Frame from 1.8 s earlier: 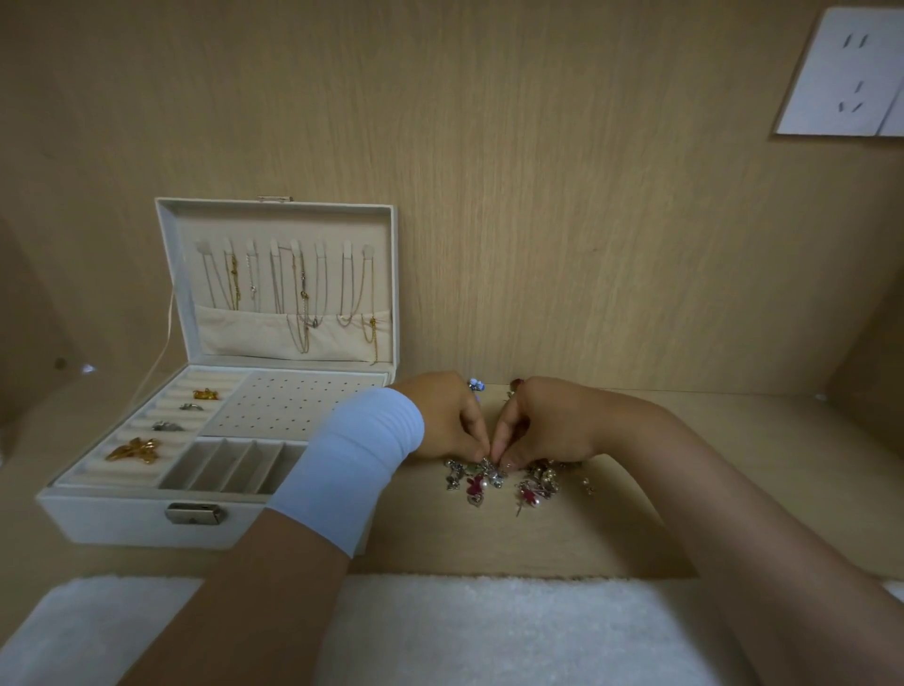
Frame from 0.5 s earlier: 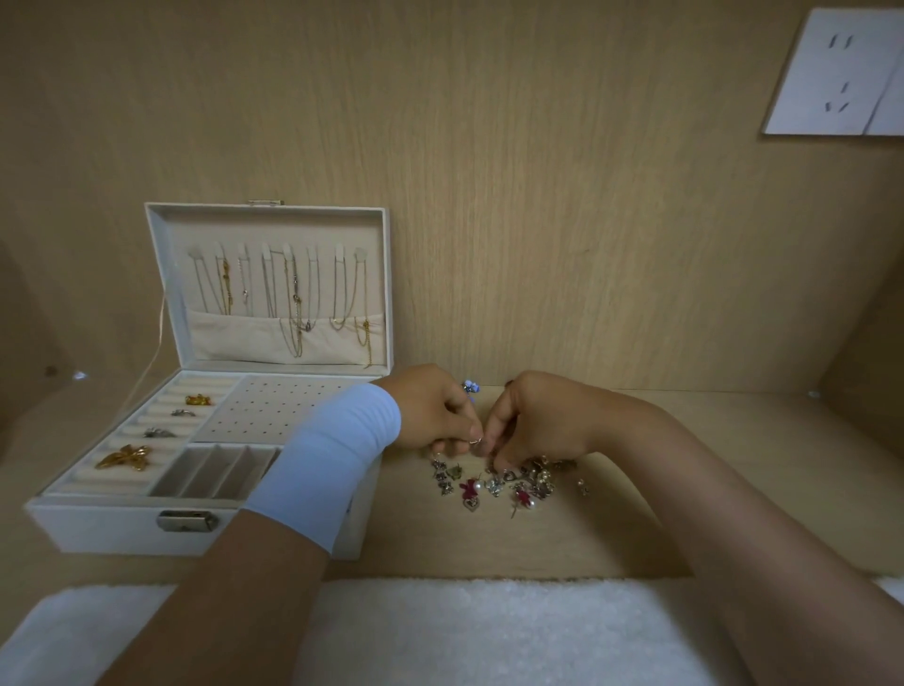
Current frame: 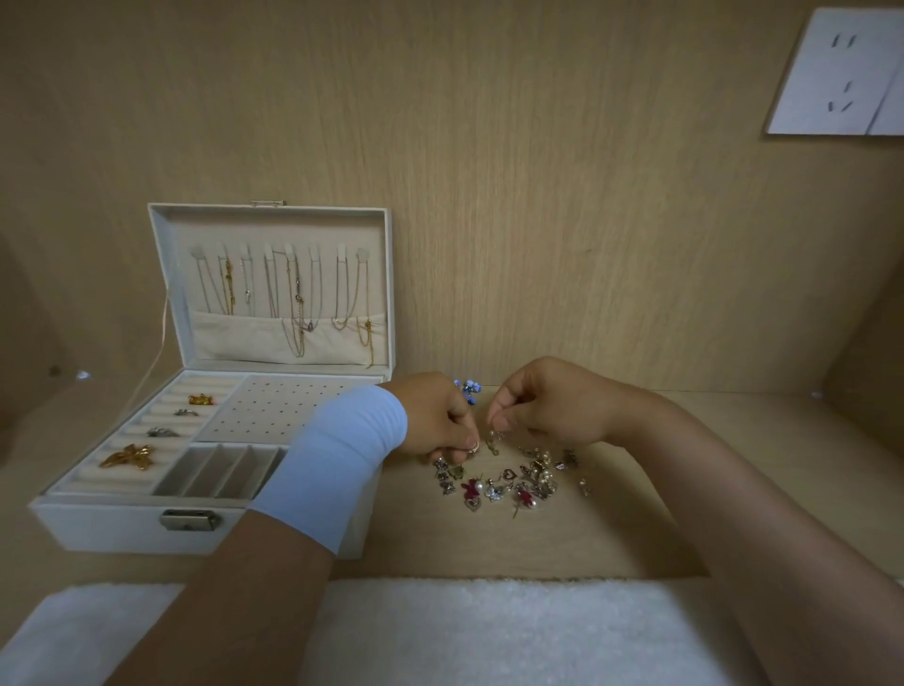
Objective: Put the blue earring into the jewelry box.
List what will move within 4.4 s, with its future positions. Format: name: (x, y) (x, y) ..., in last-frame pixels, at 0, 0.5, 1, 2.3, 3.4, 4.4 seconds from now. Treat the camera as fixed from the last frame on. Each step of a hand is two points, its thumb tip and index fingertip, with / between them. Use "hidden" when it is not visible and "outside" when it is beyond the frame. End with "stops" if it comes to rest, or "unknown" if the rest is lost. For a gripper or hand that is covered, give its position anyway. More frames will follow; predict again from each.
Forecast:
small silver earring: (473, 448) (492, 422) (487, 396) (565, 377) (574, 394) (574, 394)
small silver earring: (492, 431) (499, 425) (503, 406) (565, 377) (579, 394) (579, 394)
left hand: (475, 437)/(474, 449) (494, 422)/(491, 431) (493, 387)/(497, 418) (561, 392)/(558, 383) (556, 412)/(559, 402) (555, 452)/(563, 456)
right hand: (497, 421)/(493, 427) (494, 413)/(489, 420) (508, 413)/(500, 408) (562, 368)/(568, 385) (577, 417)/(576, 413) (575, 498)/(607, 485)

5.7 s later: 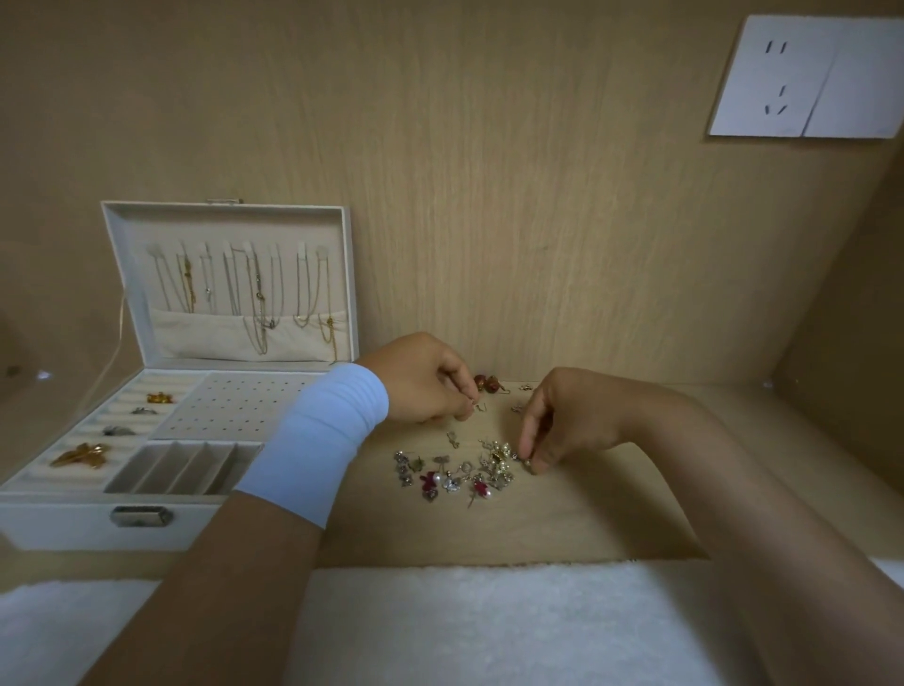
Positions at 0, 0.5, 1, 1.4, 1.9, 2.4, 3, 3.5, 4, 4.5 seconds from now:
left hand: (473, 408)/(478, 402) (443, 387)/(442, 402) (426, 401)/(430, 412) (411, 442)/(420, 446) (449, 418)/(461, 417) (451, 436)/(461, 435) (428, 458)/(440, 453) (432, 443)/(447, 442) (470, 447)/(468, 446) (423, 408)/(429, 404)
right hand: (529, 472)/(519, 456) (527, 441)/(521, 440) (435, 482)/(430, 476) (452, 442)/(454, 449) (516, 454)/(499, 458) (509, 453)/(495, 453) (492, 425)/(494, 428) (463, 420)/(479, 424) (493, 416)/(512, 426) (457, 418)/(457, 423)

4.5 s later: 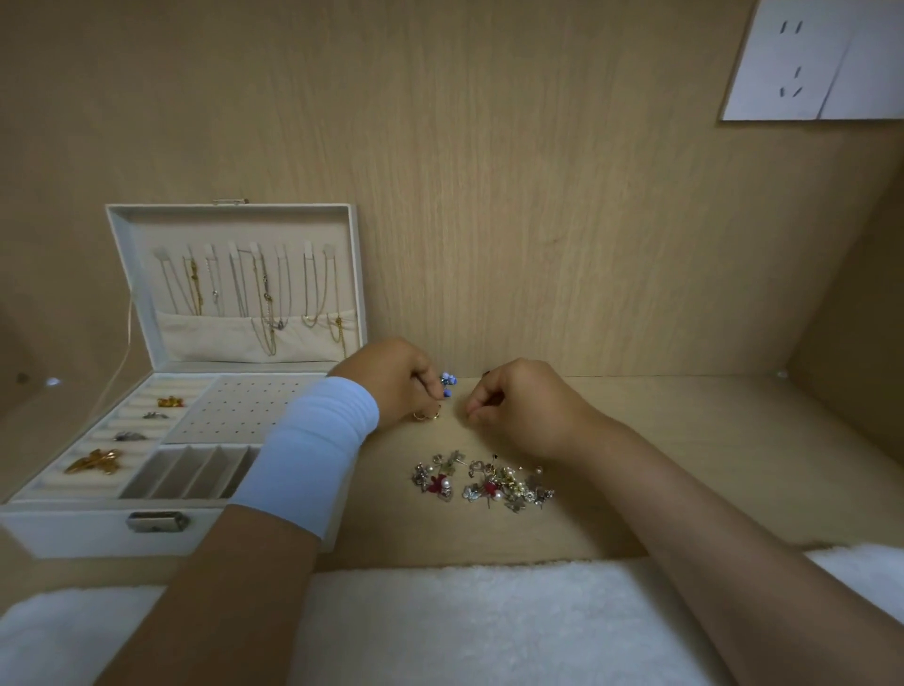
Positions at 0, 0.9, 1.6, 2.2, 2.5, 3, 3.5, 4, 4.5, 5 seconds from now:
dark crystal stud earring: hidden hidden hidden hidden hidden (409, 476) (425, 430) (424, 425) (426, 412) (428, 400)
dark crystal stud earring: hidden hidden hidden hidden hidden hidden (419, 489) (419, 489) (417, 494) (458, 392)
left hand: (435, 406)/(441, 403) (430, 427)/(428, 423) (435, 454)/(440, 450) (434, 439)/(434, 434) (419, 419)/(426, 418) (407, 415)/(418, 407) (420, 431)/(423, 425) (424, 417)/(410, 424) (410, 417)/(404, 412) (421, 390)/(420, 406)
right hand: (470, 416)/(469, 420) (440, 428)/(439, 432) (456, 462)/(446, 456) (454, 428)/(453, 439) (433, 460)/(425, 462) (417, 470)/(394, 469) (429, 432)/(432, 436) (432, 429)/(430, 429) (417, 476)/(408, 484) (461, 394)/(454, 398)

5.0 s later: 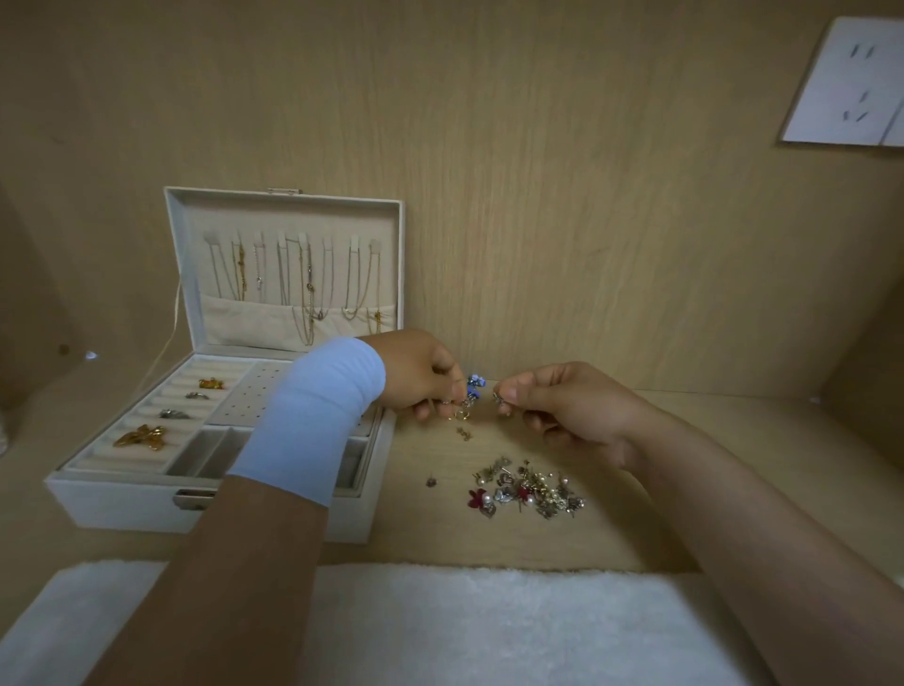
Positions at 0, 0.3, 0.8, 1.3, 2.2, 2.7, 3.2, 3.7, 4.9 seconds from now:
dark crystal stud earring: (468, 399) (496, 404) (519, 396) (513, 431) stops
dark crystal stud earring: (496, 393) (518, 395) (538, 392) (525, 433) (519, 432) hidden hidden hidden hidden
small round stud earring: hidden hidden hidden hidden hidden hidden (522, 470) (527, 424) (524, 418)
left hand: (461, 389)/(459, 405) (487, 391)/(489, 409) (505, 393)/(507, 410) (508, 419)/(505, 426) (513, 426)/(509, 425) (495, 442)/(501, 435) (498, 470)/(501, 458) (496, 456)/(512, 446) (451, 476)/(455, 460)
right hand: (500, 396)/(493, 400) (523, 403)/(514, 393) (547, 397)/(533, 388) (528, 426)/(524, 417) (519, 427)/(521, 424) (532, 466)/(512, 463) (530, 472)/(514, 463) (529, 418)/(522, 425) (527, 418)/(525, 421)

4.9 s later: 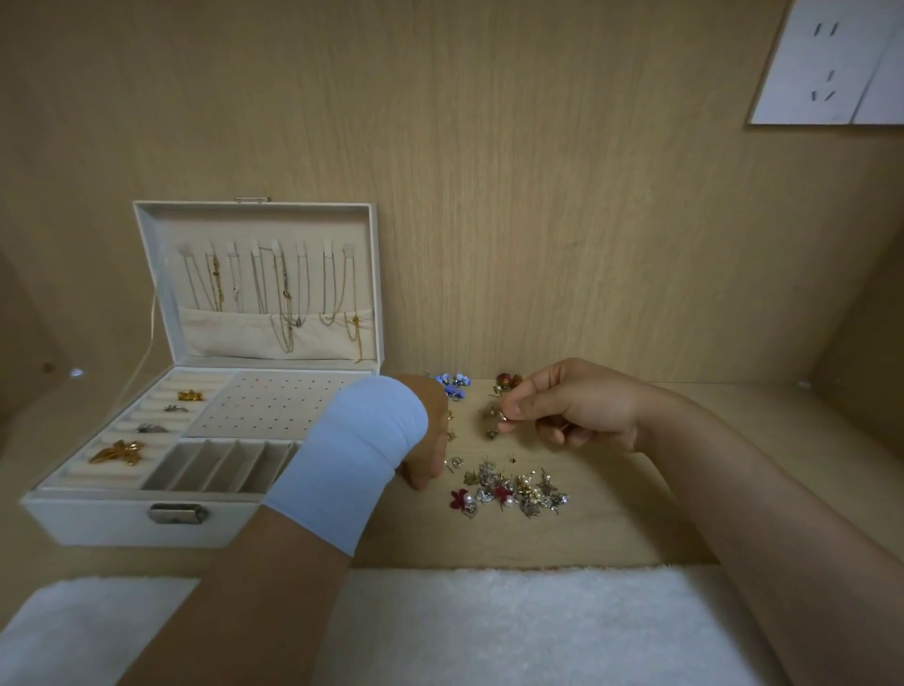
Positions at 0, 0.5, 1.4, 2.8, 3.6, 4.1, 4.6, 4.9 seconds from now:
small round stud earring: (420, 485) (488, 380) (544, 420) hidden hidden hidden (543, 424) (543, 424)
small round stud earring: (503, 416) (510, 386) (550, 421) hidden hidden hidden (550, 426) (550, 426)
small pearl earring: (446, 464) (446, 464) (446, 464) (446, 464) (446, 464) (452, 465) (537, 398) (587, 418)
left hand: (432, 478)/(438, 461) (485, 387)/(506, 376) (542, 416)/(551, 407) (490, 449)/(507, 449) (445, 417)/(458, 413) (447, 459)/(455, 455) (531, 404)/(534, 399) (575, 418)/(582, 415)
right hand: (506, 416)/(503, 419) (516, 392)/(514, 402) (553, 418)/(552, 420) (551, 478)/(528, 466) (538, 427)/(514, 438) (504, 422)/(484, 433) (596, 401)/(590, 399) (601, 425)/(592, 419)

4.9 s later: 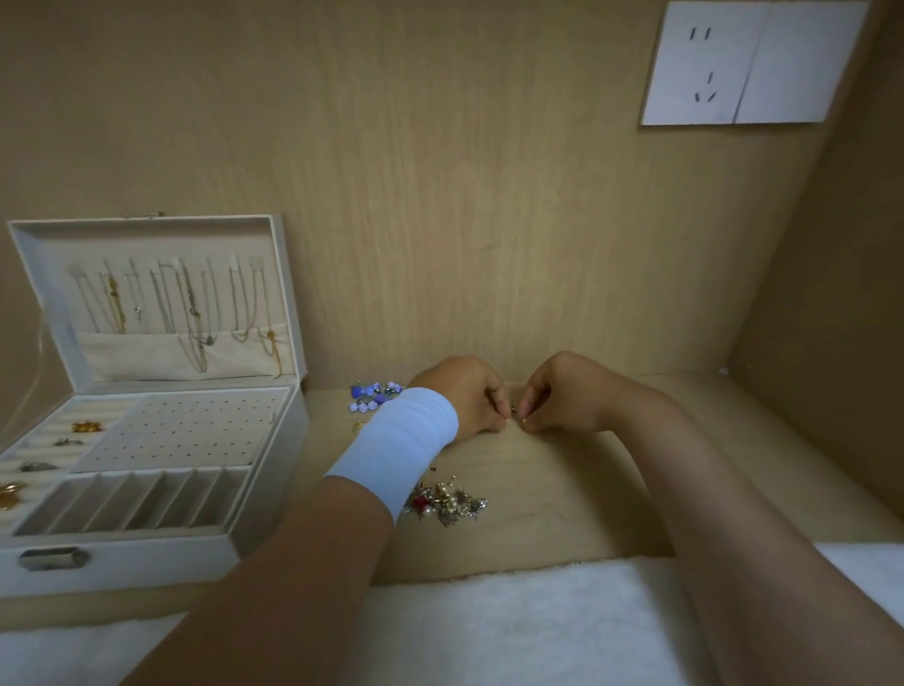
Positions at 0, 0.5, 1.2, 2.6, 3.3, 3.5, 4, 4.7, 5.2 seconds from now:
small gold stud earring: (520, 421) (517, 424) (502, 426) (502, 426) (502, 426) (502, 426) (502, 426) (502, 426) hidden
sparkly silver earring: hidden hidden hidden hidden (415, 497) (418, 470) (417, 449) (439, 402) (428, 438)
left hand: (501, 421)/(509, 418) (506, 430)/(513, 424) (424, 408)/(441, 403) (385, 467)/(392, 461) (396, 490)/(402, 480) (392, 479)/(403, 470) (412, 456)/(412, 442) (382, 481)/(387, 476) (401, 473)/(419, 469)
right hand: (528, 426)/(517, 421) (523, 425)/(510, 416) (477, 387)/(462, 390) (417, 475)/(413, 473) (417, 494)/(412, 487) (420, 459)/(416, 469) (405, 435)/(428, 465) (442, 397)/(444, 413) (435, 430)/(420, 432)

